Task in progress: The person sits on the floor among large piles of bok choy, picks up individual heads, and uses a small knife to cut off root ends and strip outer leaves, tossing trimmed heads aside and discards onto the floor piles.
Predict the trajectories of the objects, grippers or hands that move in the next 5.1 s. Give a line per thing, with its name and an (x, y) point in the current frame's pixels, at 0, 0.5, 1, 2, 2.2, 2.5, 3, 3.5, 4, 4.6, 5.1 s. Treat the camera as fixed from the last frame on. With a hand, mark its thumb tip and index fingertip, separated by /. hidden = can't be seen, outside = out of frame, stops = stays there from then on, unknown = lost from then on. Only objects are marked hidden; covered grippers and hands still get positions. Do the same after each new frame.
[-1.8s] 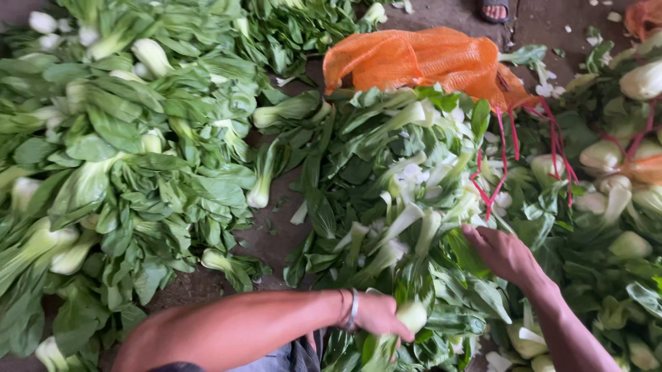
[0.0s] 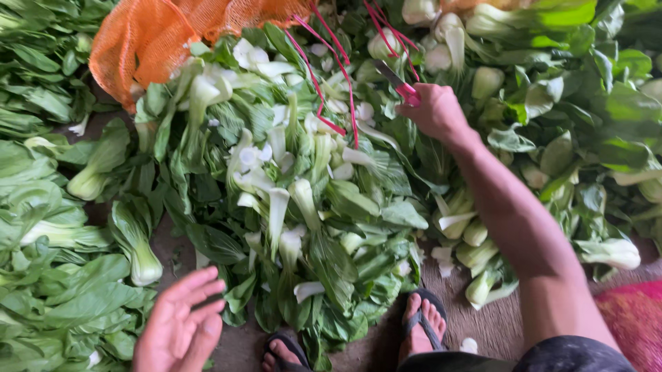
small knife with pink handle: (398, 85) (385, 50) (405, 55) (270, 161) (262, 190) (267, 206) (303, 188) (270, 238) (260, 228) (273, 255) (282, 255)
bok choy head with round white base: hidden hidden (394, 49) (202, 244) (214, 231) (233, 239) (230, 260) (251, 258) (228, 261) (246, 250) (249, 258)
right hand: (395, 109)/(410, 102) (373, 63)/(384, 27) (386, 71)/(424, 18) (255, 186)/(266, 162) (243, 242)/(247, 185) (251, 264)/(247, 205) (296, 244)/(282, 200) (263, 264)/(258, 229) (261, 247)/(270, 206) (269, 273)/(305, 236) (280, 279)/(315, 241)

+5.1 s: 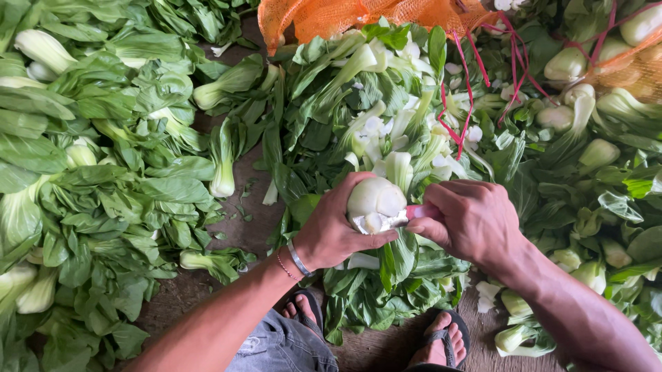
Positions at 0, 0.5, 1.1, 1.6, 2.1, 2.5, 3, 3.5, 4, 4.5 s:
small knife with pink handle: (409, 214) (437, 159) (457, 143) (483, 159) (508, 195) (597, 197) (636, 179) (524, 131) (457, 150) (440, 182)
bok choy head with round white base: (374, 206) (374, 215) (250, 91) hidden hidden hidden hidden hidden hidden hidden
large bok choy head: hidden hidden hidden hidden hidden hidden (606, 201) (415, 167) (359, 170) (370, 190)
left hand: (394, 237)/(378, 180) (387, 222)/(387, 190) (175, 69)/(192, 74) (234, 116)/(243, 104) (286, 219)/(285, 191) (291, 254)/(296, 217) (358, 286)/(356, 245) (421, 237)/(378, 153) (388, 203)/(364, 142) (386, 231)/(379, 171)
right hand: (406, 231)/(438, 215) (452, 160)/(460, 176) (443, 163)/(445, 168) (461, 161)/(461, 161) (515, 203)/(516, 203) (592, 203)/(613, 179) (613, 201)/(630, 188) (486, 164)/(490, 157) (432, 161)/(421, 150) (413, 211)/(409, 166)

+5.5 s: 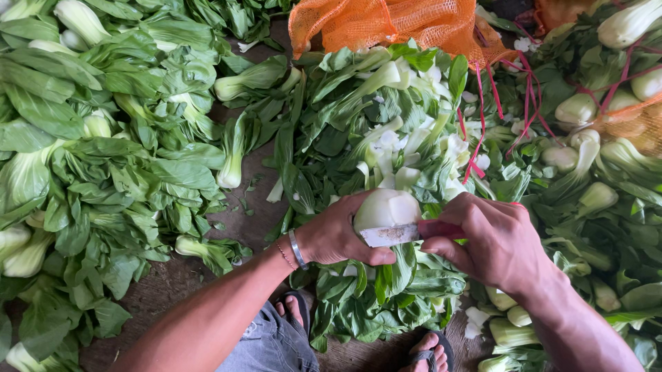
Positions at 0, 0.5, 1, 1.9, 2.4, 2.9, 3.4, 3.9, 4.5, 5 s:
small knife with pink handle: (419, 230) (427, 237) (458, 161) (548, 204) (592, 225) (583, 209) (570, 188) (444, 202) (433, 219) (426, 226)
large bok choy head: (386, 215) (391, 222) (398, 254) outside hidden hidden hidden hidden hidden hidden
small bok choy head: hidden hidden hidden hidden hidden hidden (497, 158) (387, 180) (399, 195) (404, 210)
left hand: (390, 265)/(405, 204) (390, 267)/(405, 203) (398, 299)/(416, 234) outside (347, 255)/(346, 185) (336, 263)/(342, 210) (413, 244)/(408, 227) (386, 192)/(387, 157) (396, 228)/(391, 177) (400, 235)/(399, 197)
right hand: (423, 249)/(444, 222) (427, 255)/(451, 223) (476, 171)/(494, 171) (435, 182)/(445, 194) (569, 222)/(581, 236) (540, 266)/(577, 265) (532, 201)/(532, 187) (420, 219)/(420, 201) (434, 228)/(449, 214) (428, 236)/(439, 218)

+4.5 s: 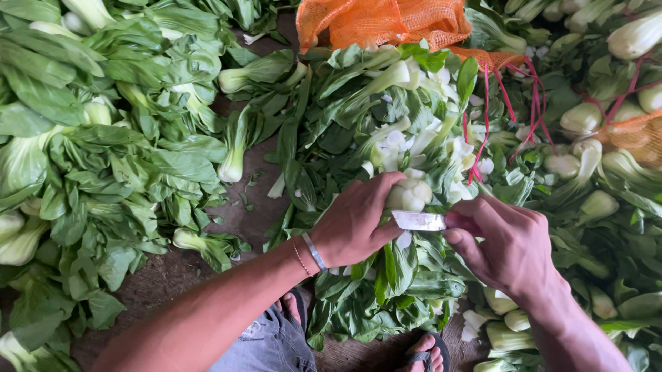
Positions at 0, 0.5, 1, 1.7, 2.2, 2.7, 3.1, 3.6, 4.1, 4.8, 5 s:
small knife with pink handle: (443, 221) (435, 228) (467, 181) (478, 206) (429, 223) (455, 175) (449, 197) (439, 197) (500, 244) (557, 287) (557, 297)
small bok choy head: (409, 196) (412, 212) (417, 241) (403, 216) (407, 205) (406, 212) (352, 189) (363, 215) hidden hidden hidden
left hand: (404, 229)/(402, 178) (408, 235)/(409, 199) (423, 262)/(419, 214) (413, 238)/(408, 194) (412, 230)/(406, 186) (408, 230)/(411, 195) (340, 151)/(372, 160) (372, 184)/(383, 187) outside/(217, 18) (325, 269)/(326, 255) (295, 250)/(302, 248)
right hand: (444, 231)/(458, 217) (437, 237)/(448, 221) (476, 189)/(479, 186) (443, 210)/(438, 206) (430, 230)/(442, 219) (466, 182)/(471, 194) (460, 197)/(458, 213) (456, 206)/(449, 218) (474, 218)/(459, 235) (545, 297)/(551, 295) (530, 304)/(556, 305)

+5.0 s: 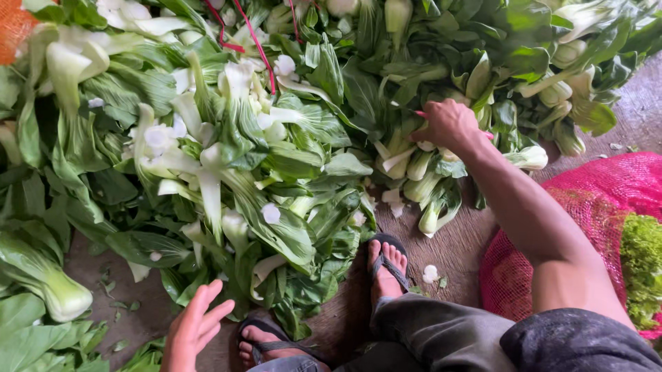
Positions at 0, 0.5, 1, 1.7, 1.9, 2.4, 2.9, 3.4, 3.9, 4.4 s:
small knife with pink handle: (424, 115) (420, 72) (453, 126) (402, 55) (274, 130) (209, 164) (229, 69) (197, 210) (190, 238) (213, 231)
bok choy head: hidden hidden hidden (363, 139) (205, 271) (57, 309) (39, 344) outside (53, 326) (64, 333)
left hand: (192, 304)/(207, 285) (282, 369)/(237, 289) (252, 369)/(233, 301) (273, 282)/(216, 219) (270, 252)/(173, 188) (211, 232)/(155, 202) (178, 258)/(148, 187) (181, 257)/(164, 203) (219, 250)/(181, 217) (212, 244)/(159, 211)
right hand: (411, 139)/(429, 121) (399, 100)/(417, 108) (432, 140)/(472, 101) (384, 96)/(384, 79) (282, 163)/(270, 161) (203, 216)/(179, 172) (205, 118)/(204, 97) (204, 233)/(201, 178) (203, 264)/(192, 210) (225, 256)/(211, 198)

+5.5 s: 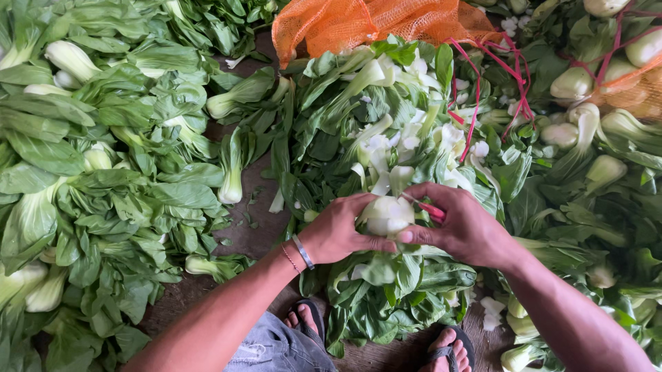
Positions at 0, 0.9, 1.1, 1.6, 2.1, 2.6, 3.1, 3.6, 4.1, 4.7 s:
small knife with pink handle: (430, 211) (471, 203) (469, 203) (477, 208) (575, 256) (519, 281) (491, 265) (445, 238) (412, 222) (407, 225)
bok choy head: (387, 218) (383, 291) (367, 294) outside hidden hidden hidden hidden hidden hidden
small bok choy head: hidden hidden hidden hidden (521, 306) (519, 310) (435, 183) (354, 174) (381, 205) (383, 211)
left hand: (395, 254)/(386, 207) (398, 306)/(379, 297) (400, 278)/(384, 264) (334, 160)/(331, 164) (289, 244)/(310, 245) (342, 330)/(353, 274) (384, 188)/(412, 195) (365, 191)/(362, 157) (386, 224)/(382, 188) (392, 233)/(390, 205)
right hand: (401, 239)/(401, 201) (453, 218)/(460, 198) (453, 216)/(450, 197) (464, 218)/(458, 204) (557, 263)/(570, 260) (507, 293)/(515, 289) (456, 235)/(445, 206) (426, 251)/(426, 217) (404, 230)/(426, 214) (398, 233)/(425, 226)

